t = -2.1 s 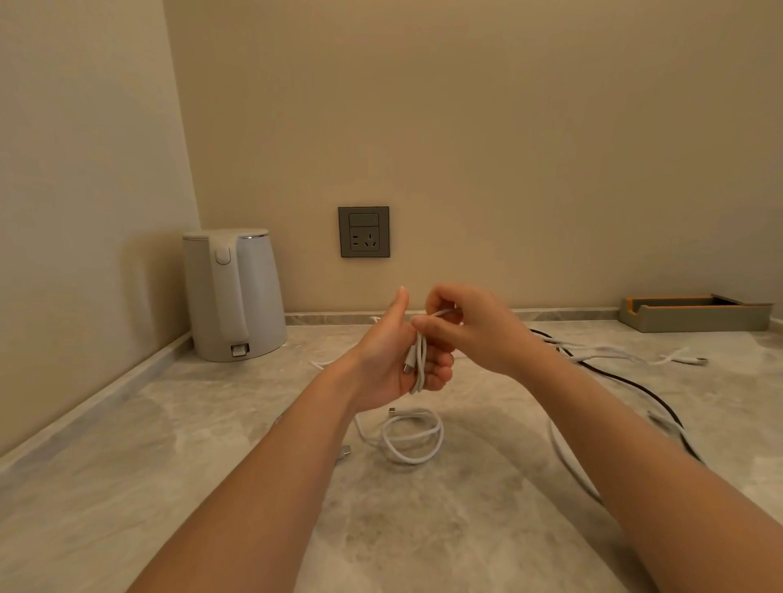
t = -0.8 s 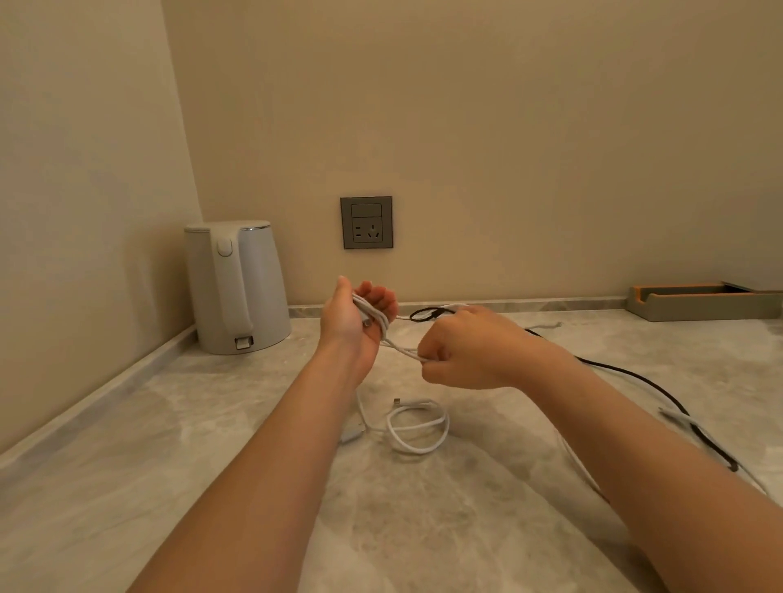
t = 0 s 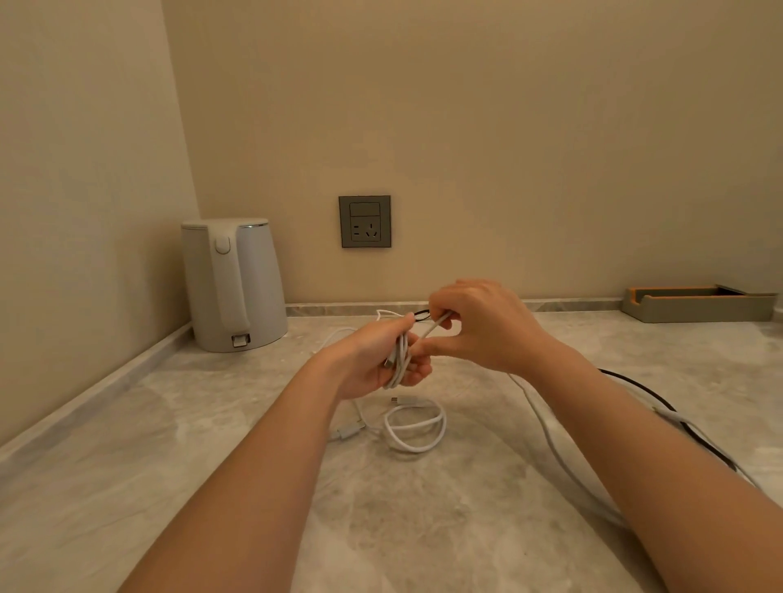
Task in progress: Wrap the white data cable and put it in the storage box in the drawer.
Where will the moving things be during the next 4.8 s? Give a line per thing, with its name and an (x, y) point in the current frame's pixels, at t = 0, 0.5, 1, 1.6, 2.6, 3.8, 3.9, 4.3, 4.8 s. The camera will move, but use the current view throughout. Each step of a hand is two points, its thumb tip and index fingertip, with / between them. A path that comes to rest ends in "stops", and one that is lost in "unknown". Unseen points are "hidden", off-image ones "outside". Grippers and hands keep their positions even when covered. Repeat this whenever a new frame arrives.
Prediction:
white data cable: (400, 358) (435, 328) (421, 313) (454, 301) (417, 301) (379, 308) (368, 302) (371, 294) (383, 292)
left hand: (413, 313)/(419, 350) (454, 323)/(435, 358) (392, 306)/(382, 337) (411, 302)/(401, 331) (371, 303)/(367, 328) (337, 309)/(345, 330) (338, 308)/(346, 328) (370, 304)/(384, 335) (388, 297)/(398, 329)
right hand: (408, 346)/(446, 330) (449, 296)/(458, 316) (487, 302)/(481, 322) (523, 303)/(510, 292) (481, 298)/(482, 298) (437, 360)/(441, 361) (433, 340)/(432, 359) (426, 346)/(426, 362) (421, 316)/(437, 325)

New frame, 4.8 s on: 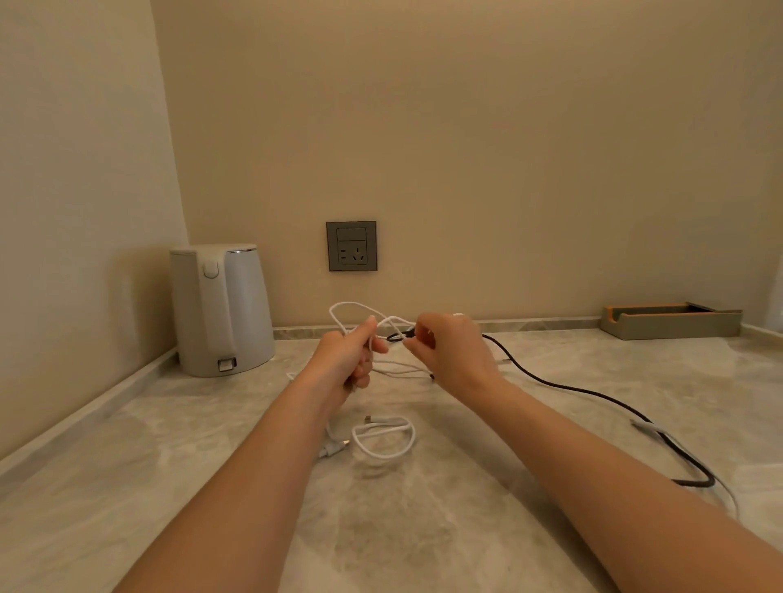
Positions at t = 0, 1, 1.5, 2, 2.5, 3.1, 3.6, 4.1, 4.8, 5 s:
white data cable: (369, 313) (355, 304) (378, 326) (353, 315) (386, 321) (399, 344) (399, 328) (361, 319) (334, 315) (367, 341)
left hand: (374, 318)/(384, 349) (372, 320)/(392, 370) (403, 331)/(396, 384) (365, 294)/(367, 320) (395, 303)/(380, 337) (380, 294)/(375, 344) (369, 284)/(397, 322) (322, 288)/(344, 322) (296, 296)/(319, 323) (347, 304)/(348, 342)
right hand: (406, 336)/(422, 345) (497, 334)/(490, 334) (389, 317)/(377, 319) (381, 346)/(381, 373) (395, 311)/(376, 337) (388, 316)/(394, 345) (409, 296)/(417, 330) (396, 313)/(390, 339) (356, 348)/(367, 366) (363, 334)/(385, 350)

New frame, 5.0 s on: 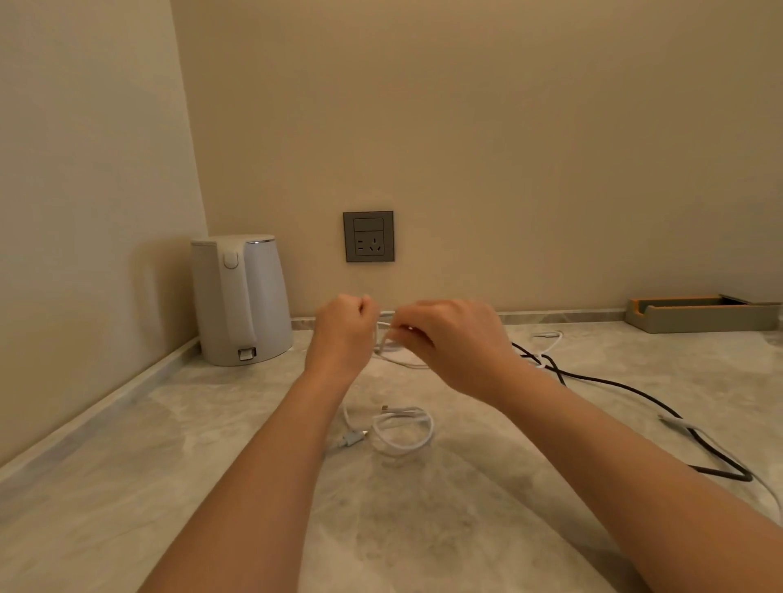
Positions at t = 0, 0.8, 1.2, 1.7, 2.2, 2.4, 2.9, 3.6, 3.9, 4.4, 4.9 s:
white data cable: (385, 333) (391, 308) (365, 325) (429, 359) (402, 314) (409, 319) (408, 335) (413, 338) (399, 334) (408, 346) (398, 332)
left hand: (365, 295)/(367, 333) (368, 286)/(381, 313) (329, 298)/(342, 332) (426, 318)/(416, 357) (405, 316)/(408, 320) (401, 313)/(412, 334) (396, 308)/(417, 341) (387, 300)/(424, 339) (368, 306)/(412, 337) (383, 307)/(422, 338) (370, 302)/(413, 326)
right hand: (382, 325)/(405, 341) (399, 327)/(408, 361) (359, 336)/(371, 341) (420, 315)/(433, 341) (410, 310)/(412, 333) (413, 308)/(412, 342) (416, 325)/(424, 336) (414, 319)/(419, 331) (399, 333)/(401, 331) (404, 332)/(409, 340) (399, 323)/(401, 325)

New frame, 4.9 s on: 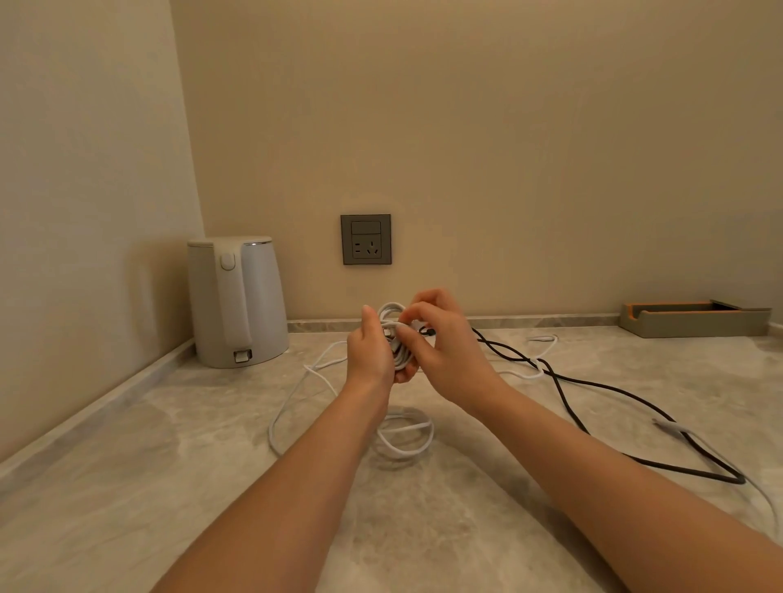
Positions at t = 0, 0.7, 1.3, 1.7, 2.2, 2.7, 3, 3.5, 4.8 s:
white data cable: (394, 335) (399, 335) (392, 333) (397, 327) (422, 318) (508, 383) outside hidden hidden
left hand: (367, 304)/(410, 329) (376, 302)/(411, 324) (368, 303)/(406, 324) (365, 297)/(410, 317) (400, 298)/(406, 319) (446, 347)/(446, 361) (580, 471)/(572, 499) outside outside
right hand: (396, 326)/(397, 328) (392, 326)/(390, 335) (397, 326)/(396, 330) (392, 321)/(397, 296) (411, 311)/(417, 285) (461, 353)/(448, 328) (579, 442)/(568, 445) outside outside

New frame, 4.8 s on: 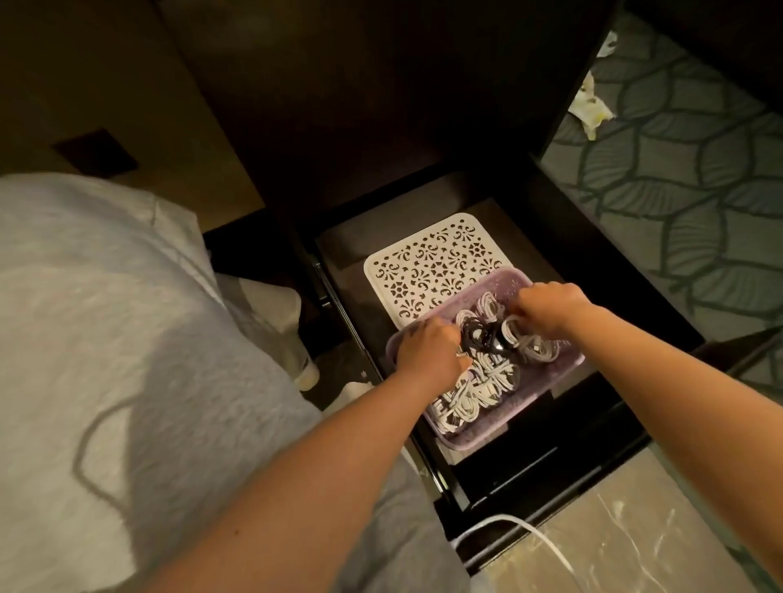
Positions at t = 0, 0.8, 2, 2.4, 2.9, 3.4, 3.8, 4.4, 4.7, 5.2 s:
left hand: (470, 350)/(454, 334) (434, 301)/(421, 307) outside outside outside outside outside outside outside outside
right hand: (515, 319)/(513, 314) (442, 261)/(442, 260) outside outside outside outside outside outside outside outside

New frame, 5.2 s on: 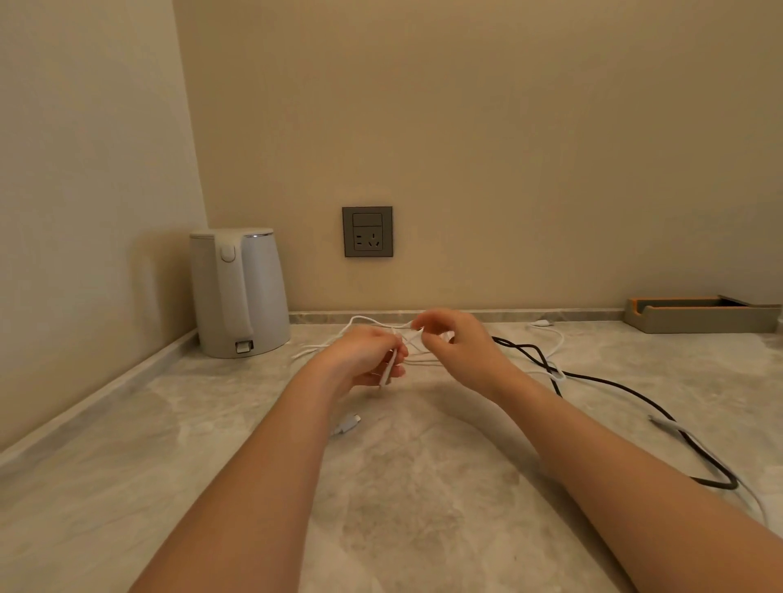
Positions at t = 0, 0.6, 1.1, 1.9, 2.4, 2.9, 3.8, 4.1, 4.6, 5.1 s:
thin white data cable: (401, 337) (405, 312) (417, 299) (422, 325) (391, 281) (367, 291) (406, 295) (417, 287) (402, 311) (380, 326)
left hand: (398, 339)/(409, 353) (391, 288)/(398, 310) (373, 302)/(377, 321) (358, 287)/(363, 302) (362, 271)/(365, 285) (333, 273)/(346, 284) (351, 273)/(361, 286) (322, 266)/(331, 271) (369, 261)/(373, 277) (338, 250)/(359, 253)
right hand: (424, 336)/(407, 330) (440, 300)/(442, 336) (484, 293)/(477, 291) (494, 325)/(496, 318) (411, 289)/(409, 307) (358, 338)/(367, 341) (492, 270)/(479, 289) (518, 292)/(497, 268) (465, 306)/(453, 285) (388, 334)/(398, 352)

